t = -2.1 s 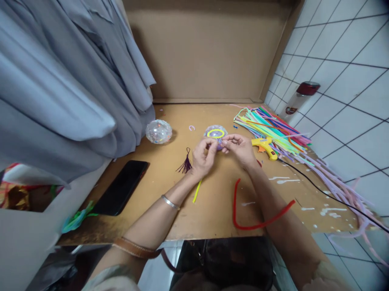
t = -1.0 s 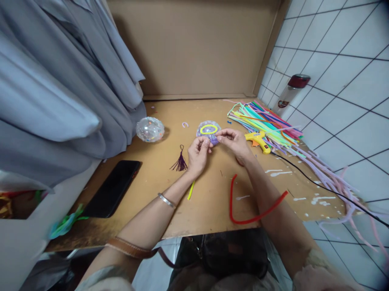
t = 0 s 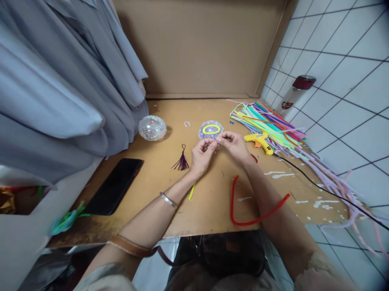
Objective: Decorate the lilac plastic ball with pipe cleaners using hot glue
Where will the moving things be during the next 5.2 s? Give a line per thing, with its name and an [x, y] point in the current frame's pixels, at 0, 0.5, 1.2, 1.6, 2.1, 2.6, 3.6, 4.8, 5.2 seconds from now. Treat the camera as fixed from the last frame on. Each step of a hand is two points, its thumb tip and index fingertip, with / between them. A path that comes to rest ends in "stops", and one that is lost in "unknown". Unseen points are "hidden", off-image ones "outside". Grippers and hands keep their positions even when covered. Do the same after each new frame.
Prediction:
yellow hot glue gun: [260, 141] [260, 141] [260, 141] [260, 141] [260, 141] [257, 140] [263, 131] [244, 138] [246, 137]
short lilac pipe cleaner piece: [217, 140] [217, 140] [217, 139] [216, 140] [217, 141] [214, 142] [223, 145] [221, 142] [222, 142]
left hand: [219, 142]/[216, 145] [218, 141]/[215, 146] [216, 140]/[215, 144] [217, 141]/[214, 147] [216, 143]/[213, 147] [216, 141]/[214, 145] [227, 145]/[222, 148] [223, 142]/[219, 146] [224, 143]/[220, 146]
right hand: [213, 139]/[219, 142] [214, 139]/[219, 142] [214, 138]/[219, 141] [215, 140]/[217, 143] [218, 136]/[220, 141] [254, 136]/[255, 139] [255, 136]/[259, 138] [238, 143]/[245, 145] [240, 143]/[245, 144]

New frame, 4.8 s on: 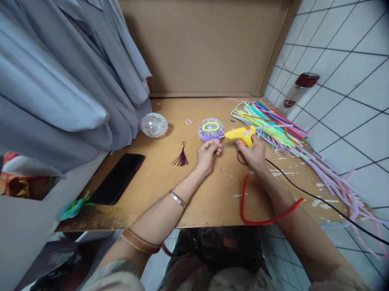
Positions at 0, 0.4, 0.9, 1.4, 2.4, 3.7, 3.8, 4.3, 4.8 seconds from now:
yellow hot glue gun: [243, 135] [245, 135] [243, 134] [245, 134] [243, 135] [244, 134] [244, 134] [243, 134] [259, 134]
right hand: [237, 141]/[245, 143] [238, 141]/[245, 142] [237, 141]/[244, 143] [239, 140]/[245, 141] [237, 141]/[244, 142] [239, 140]/[244, 140] [238, 140]/[244, 141] [237, 140]/[244, 141] [256, 137]/[261, 138]

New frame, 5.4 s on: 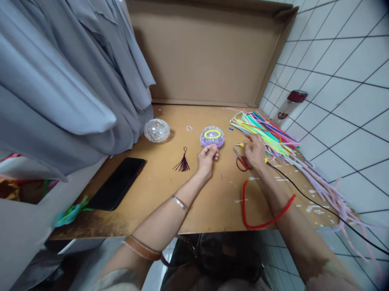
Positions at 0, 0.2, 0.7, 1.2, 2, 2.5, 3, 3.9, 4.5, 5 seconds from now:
left hand: [220, 144]/[216, 148] [219, 144]/[216, 148] [212, 142]/[210, 147] [216, 145]/[214, 149] [213, 145]/[211, 148] stops
right hand: [245, 141]/[243, 135] [223, 127]/[218, 121] [215, 135]/[211, 128] [216, 135]/[215, 129] [214, 136]/[213, 129] [214, 136]/[213, 130] [214, 136]/[213, 130] [214, 137]/[214, 130] [215, 140]/[213, 130] [215, 143]/[213, 130]

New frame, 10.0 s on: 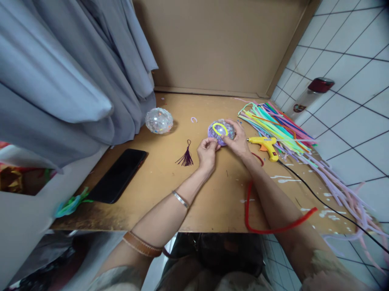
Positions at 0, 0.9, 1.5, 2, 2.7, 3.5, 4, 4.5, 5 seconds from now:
left hand: [218, 138]/[214, 142] [213, 137]/[209, 143] [208, 138]/[207, 143] [212, 136]/[211, 142] [212, 136]/[211, 142] [209, 135]/[208, 139] [209, 134]/[207, 138] stops
right hand: [221, 137]/[222, 122] [222, 137]/[223, 122] [222, 132]/[222, 122] [222, 132]/[222, 122] [223, 131]/[223, 120] [224, 129]/[224, 121] [228, 126]/[227, 123] [229, 127]/[227, 120] [232, 125]/[230, 121]

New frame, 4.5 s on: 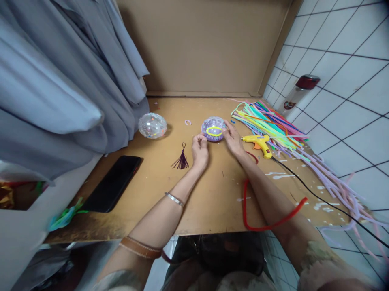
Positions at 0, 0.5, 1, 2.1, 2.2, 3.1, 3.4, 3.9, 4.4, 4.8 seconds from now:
short lilac pipe cleaner piece: hidden hidden [219, 142] [224, 143] [226, 143] [225, 143] [226, 143] [227, 144] [225, 145] [223, 144]
left hand: [206, 135]/[204, 141] [205, 135]/[203, 140] [223, 142]/[220, 148] [224, 142]/[222, 145] [226, 143]/[223, 147] [224, 143]/[222, 146] [227, 143]/[225, 147] [230, 145]/[225, 149] [228, 144]/[223, 149] [226, 143]/[221, 148]
right hand: [222, 128]/[219, 121] [225, 126]/[223, 121] [235, 130]/[230, 133] [230, 141]/[228, 144] [229, 142]/[227, 146] [229, 142]/[227, 145] [229, 142]/[228, 146] [229, 143]/[228, 148] [243, 136]/[241, 138] [250, 144]/[263, 143]

